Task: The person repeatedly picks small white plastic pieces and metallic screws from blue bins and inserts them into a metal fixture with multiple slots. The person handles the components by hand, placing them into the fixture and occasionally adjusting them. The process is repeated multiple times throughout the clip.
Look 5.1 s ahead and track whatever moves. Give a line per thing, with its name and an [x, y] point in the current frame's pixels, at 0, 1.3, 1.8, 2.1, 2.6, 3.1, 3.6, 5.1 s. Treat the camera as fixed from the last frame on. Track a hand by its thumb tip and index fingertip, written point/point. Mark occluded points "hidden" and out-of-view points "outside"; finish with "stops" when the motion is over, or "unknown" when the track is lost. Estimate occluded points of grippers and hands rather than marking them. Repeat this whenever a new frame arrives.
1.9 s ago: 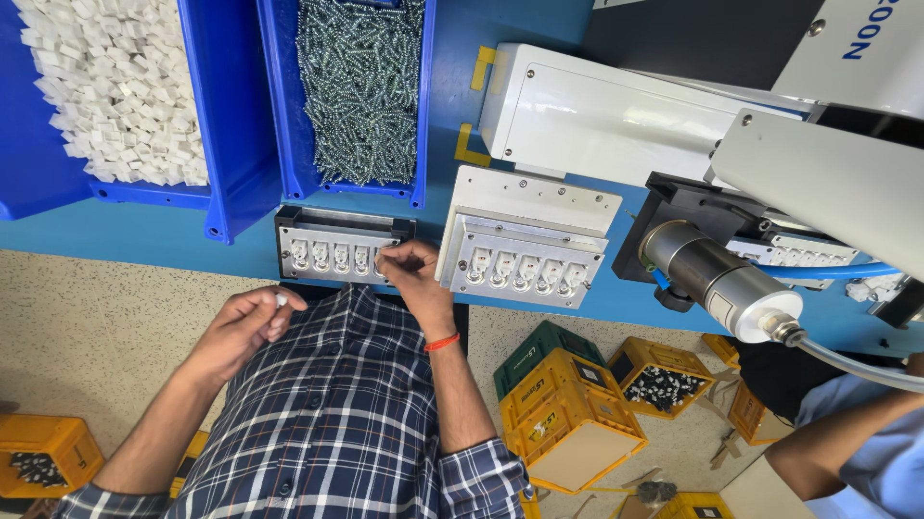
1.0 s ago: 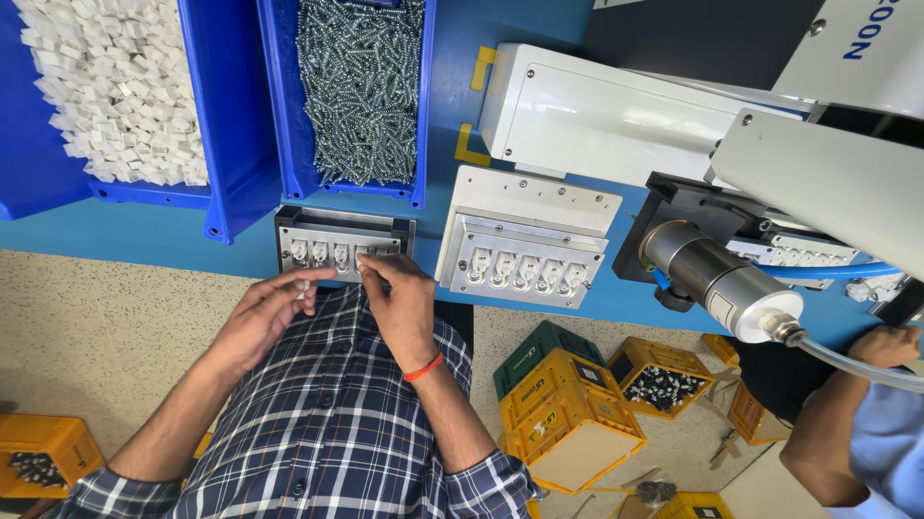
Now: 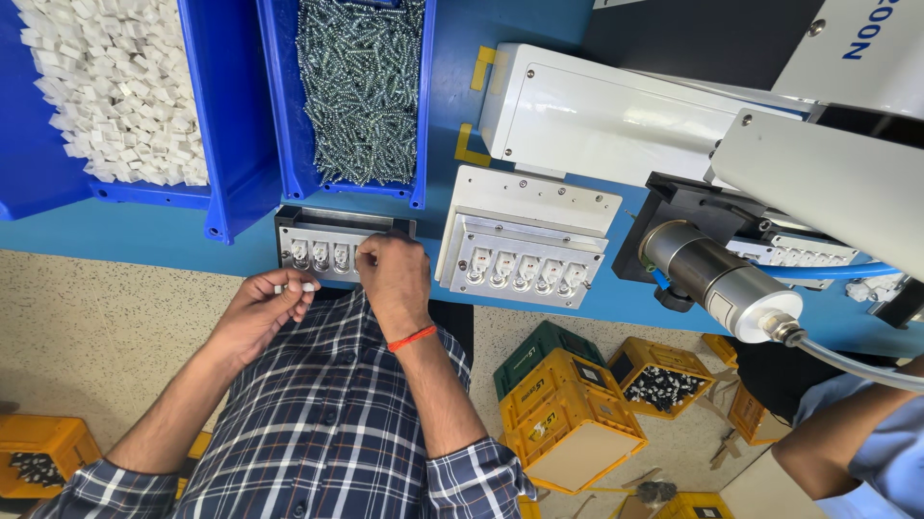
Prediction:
handful of small white plastic pieces: [293, 287] [280, 307] [282, 294] [275, 297] [262, 292] [256, 287] [258, 276] hidden
left hand: [297, 284]/[315, 288] [275, 292]/[294, 299] [280, 290]/[297, 286] [288, 292]/[298, 290] [260, 291]/[281, 280] [243, 285]/[265, 285] [247, 280]/[263, 270] [218, 264]/[220, 260]
right hand: [363, 255]/[360, 252] [341, 257]/[338, 251] [330, 262]/[327, 250] [301, 302]/[297, 289] [318, 259]/[315, 252] [321, 252]/[318, 256] [325, 248]/[320, 253] [298, 256]/[297, 250]

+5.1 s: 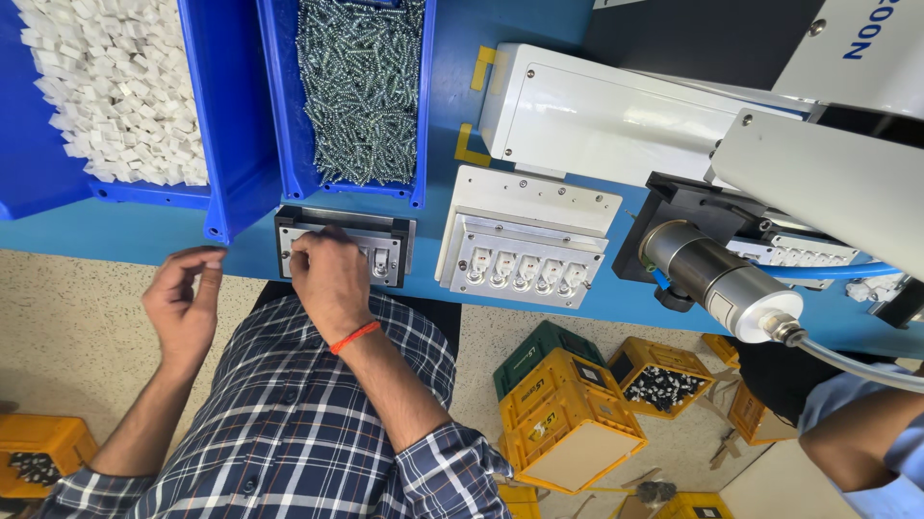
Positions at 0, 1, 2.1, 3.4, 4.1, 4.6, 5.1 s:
metal five-slot fixture plate: [341, 255] [341, 255] [341, 255] [626, 316] hidden hidden hidden
metal five-slot fixture plate: [527, 270] [527, 270] [527, 270] [527, 270] [368, 311] [349, 257] [346, 256]
metal five-slot fixture plate: hidden hidden hidden hidden hidden [642, 316] [525, 276]
bunch of white assembled switch parts: [380, 261] [341, 258] [34, 258] hidden hidden hidden hidden
left hand: [217, 262]/[219, 259] [332, 273]/[327, 249] [117, 244]/[139, 232] [510, 321]/[525, 252] [348, 306]/[373, 273] [343, 284]/[353, 230] [414, 320]/[434, 305]
right hand: [297, 255]/[295, 249] [358, 270]/[361, 253] [165, 300]/[138, 281] [613, 341]/[649, 314] [713, 304]/[726, 276] [635, 334]/[668, 293] [511, 310]/[519, 241]

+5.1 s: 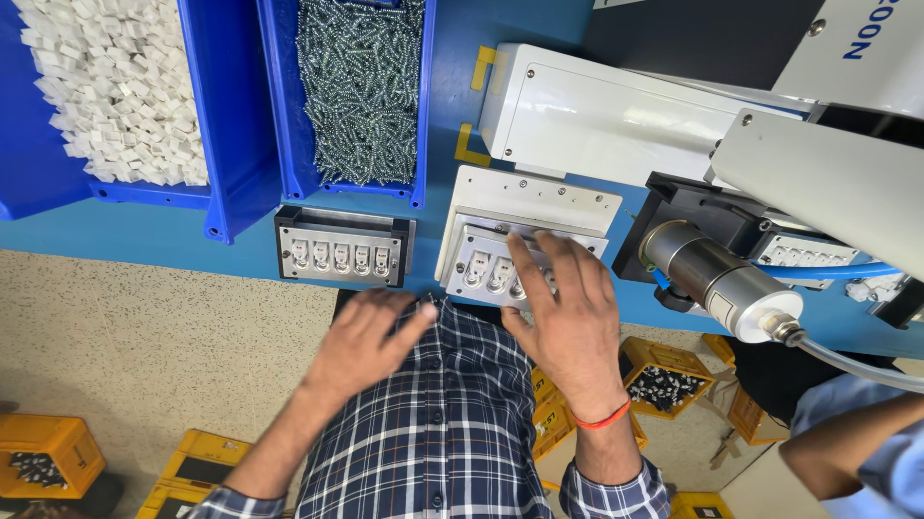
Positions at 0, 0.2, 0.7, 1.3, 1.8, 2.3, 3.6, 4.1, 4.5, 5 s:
handful of metal screws: hidden hidden hidden hidden [323, 118] [302, 264] [295, 320] [289, 281] [280, 284] [322, 303]
left hand: [410, 318]/[429, 302] [429, 319]/[472, 300] [419, 333]/[404, 295] [382, 124]/[362, 59] [338, 109]/[335, 99] [283, 233]/[285, 231] [308, 331]/[325, 317] [287, 284]/[304, 279] [283, 281]/[295, 287] [328, 311]/[340, 308]
right hand: [506, 306]/[513, 237] [508, 311]/[528, 243] [735, 159]/[783, 141] [648, 283]/[670, 273] [562, 331]/[570, 320] [399, 372]/[412, 350] [319, 327]/[330, 319] [374, 285]/[378, 279] [377, 269]/[382, 261] [341, 315]/[342, 302]

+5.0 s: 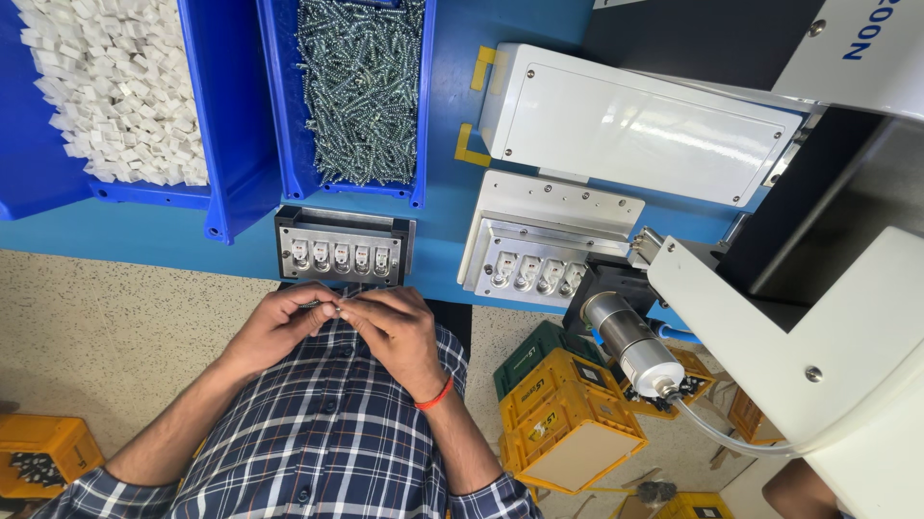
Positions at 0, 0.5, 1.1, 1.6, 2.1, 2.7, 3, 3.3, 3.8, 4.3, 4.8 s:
handful of metal screws: [326, 304] [307, 290] [301, 298] [309, 299] [304, 293] [273, 277] [265, 282] [270, 281] [284, 287] [267, 287] [276, 296]
left hand: [332, 312]/[344, 309] [302, 294]/[327, 274] [305, 309]/[319, 263] [314, 316]/[330, 301] [304, 300]/[316, 298] [271, 281]/[278, 273] [265, 284]/[274, 275] [271, 284]/[279, 270] [289, 292]/[302, 279] [273, 287]/[283, 273] [288, 300]/[295, 271]
right hand: [345, 316]/[346, 304] [363, 276]/[366, 266] [316, 312]/[310, 292] [321, 317]/[319, 304] [322, 303]/[327, 293] [342, 274]/[346, 266] [338, 273]/[340, 264] [347, 270]/[345, 258] [307, 307]/[299, 296] [328, 274]/[324, 260] [293, 306]/[289, 290]

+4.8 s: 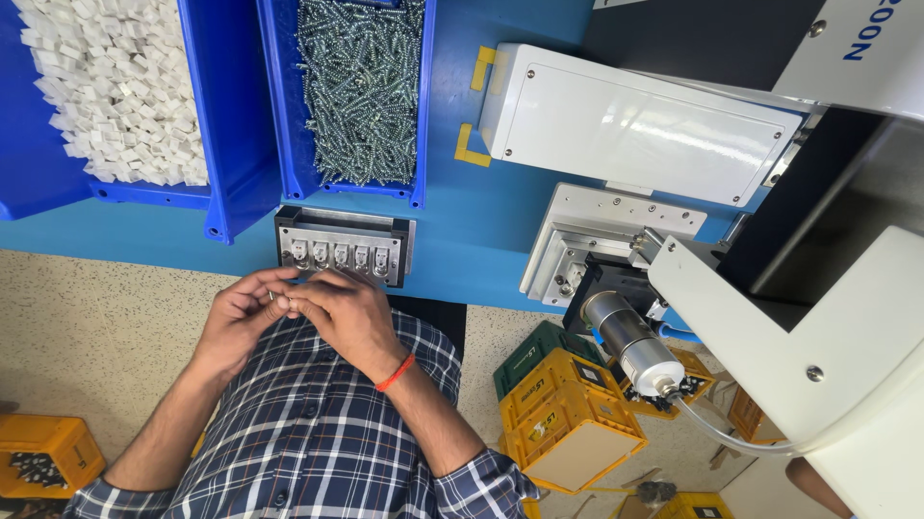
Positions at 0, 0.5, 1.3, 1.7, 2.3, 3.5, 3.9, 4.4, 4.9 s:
handful of metal screws: [274, 296] [218, 278] hidden hidden hidden hidden hidden hidden hidden
handful of small white plastic pieces: hidden hidden hidden hidden [82, 73] [284, 333] [261, 321] [241, 303] [281, 303]
left hand: [287, 300]/[294, 271] [224, 279]/[234, 268] [218, 283]/[214, 283] [197, 138]/[143, 65] [33, 57]/[84, 75] [277, 327]/[302, 320] [257, 310]/[274, 304] [227, 290]/[255, 295] [273, 301]/[293, 294]
right hand: [291, 306]/[288, 290] [301, 271]/[293, 257] [297, 269]/[290, 252] [321, 318]/[323, 302] [336, 325]/[342, 311] [391, 292]/[389, 278] [379, 273]/[380, 261] [380, 264]/[381, 254] [342, 304]/[350, 280]

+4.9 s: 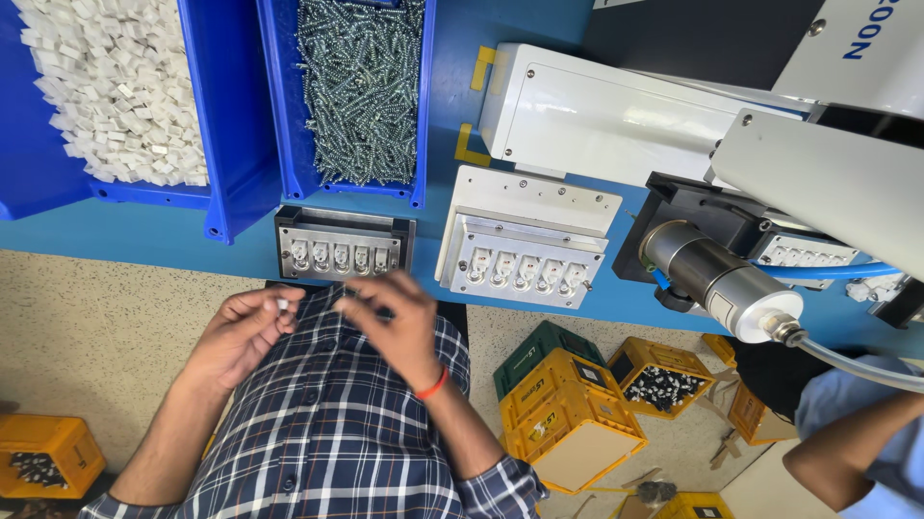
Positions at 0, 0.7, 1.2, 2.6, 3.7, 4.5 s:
handful of small white plastic pieces: [282, 304] [284, 294] [261, 294] [265, 290] [260, 293] [246, 293]
left hand: [274, 302]/[294, 295] [279, 294]/[301, 276] [259, 293]/[275, 285] [257, 280]/[281, 268] [260, 303]/[269, 283] [237, 286]/[259, 277]
right hand: [342, 305]/[351, 281] [359, 271]/[357, 258] [359, 262]/[361, 253] [343, 264]/[341, 254] [300, 283]/[303, 262] [318, 264]/[315, 254]

